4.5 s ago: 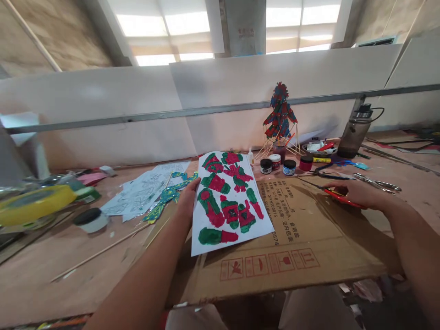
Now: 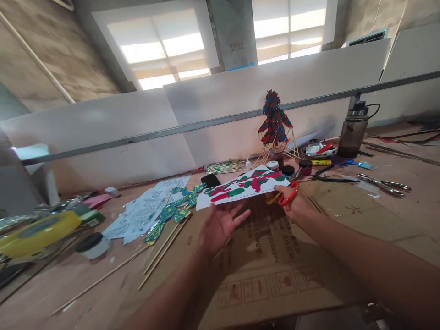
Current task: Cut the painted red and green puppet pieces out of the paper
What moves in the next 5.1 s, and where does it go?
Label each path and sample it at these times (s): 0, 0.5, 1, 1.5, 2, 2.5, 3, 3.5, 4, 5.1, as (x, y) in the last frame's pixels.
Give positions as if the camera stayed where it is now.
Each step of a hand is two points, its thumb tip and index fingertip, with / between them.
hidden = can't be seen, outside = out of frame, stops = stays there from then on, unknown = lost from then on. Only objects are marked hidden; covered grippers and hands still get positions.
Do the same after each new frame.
paper sheet painted with red and green puppet pieces: (242, 187) (242, 190) (244, 188) (239, 189) (233, 189) (235, 189) (236, 190) (238, 189) (240, 189) (243, 188)
scissors with red and yellow handles: (291, 189) (287, 191) (280, 197) (271, 206) (272, 217) stops
left hand: (215, 197)/(226, 191) (241, 206)/(236, 206) (241, 206)/(235, 204) (236, 205)/(232, 204) (233, 201)/(228, 203) (236, 202)/(230, 201) (238, 202)/(231, 201) (239, 203)/(231, 203) (241, 205)/(234, 202) (243, 207)/(237, 202)

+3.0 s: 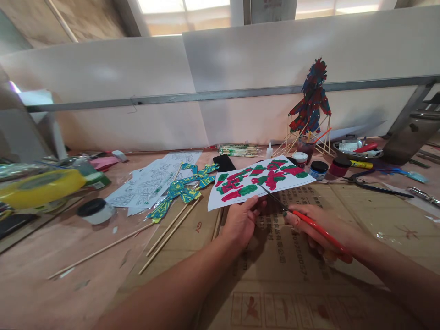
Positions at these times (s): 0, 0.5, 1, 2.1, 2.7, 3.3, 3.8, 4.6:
paper sheet painted with red and green puppet pieces: (261, 182) (262, 181) (265, 181) (269, 181) (272, 182) (273, 182) (275, 181) (278, 184)
left hand: (261, 196)/(252, 194) (262, 198)/(252, 196) (264, 200)/(255, 195) (265, 203)/(260, 196) (266, 205)/(262, 199) (266, 204)/(264, 200) (268, 205)/(265, 201) (270, 207)/(269, 203)
right hand: (282, 216)/(289, 227) (276, 215)/(297, 227) (275, 215)/(294, 228) (273, 212)/(287, 226) (274, 212)/(285, 225) (276, 213)/(289, 227) stops

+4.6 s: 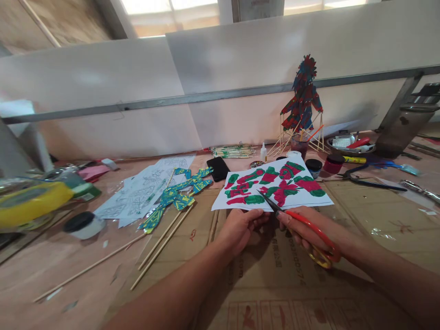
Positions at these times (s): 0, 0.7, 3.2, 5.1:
paper sheet painted with red and green puppet pieces: (272, 185) (279, 181) stops
scissors with red and yellow handles: (298, 223) (309, 219) stops
left hand: (265, 210)/(264, 206) (211, 176)/(237, 182) (239, 190)/(249, 188) (252, 199)/(265, 200)
right hand: (273, 216)/(285, 231) (283, 205)/(296, 225) (286, 207)/(291, 218) (286, 209)/(293, 220)

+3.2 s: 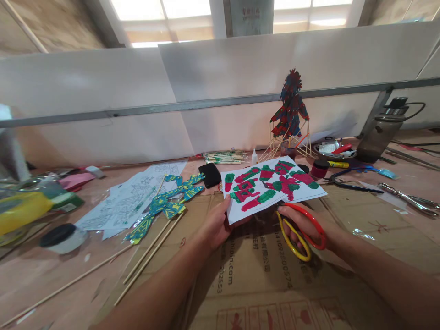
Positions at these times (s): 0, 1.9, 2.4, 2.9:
left hand: (230, 196)/(240, 194) (242, 205)/(255, 206) (234, 195)/(250, 196) (230, 200)/(240, 198)

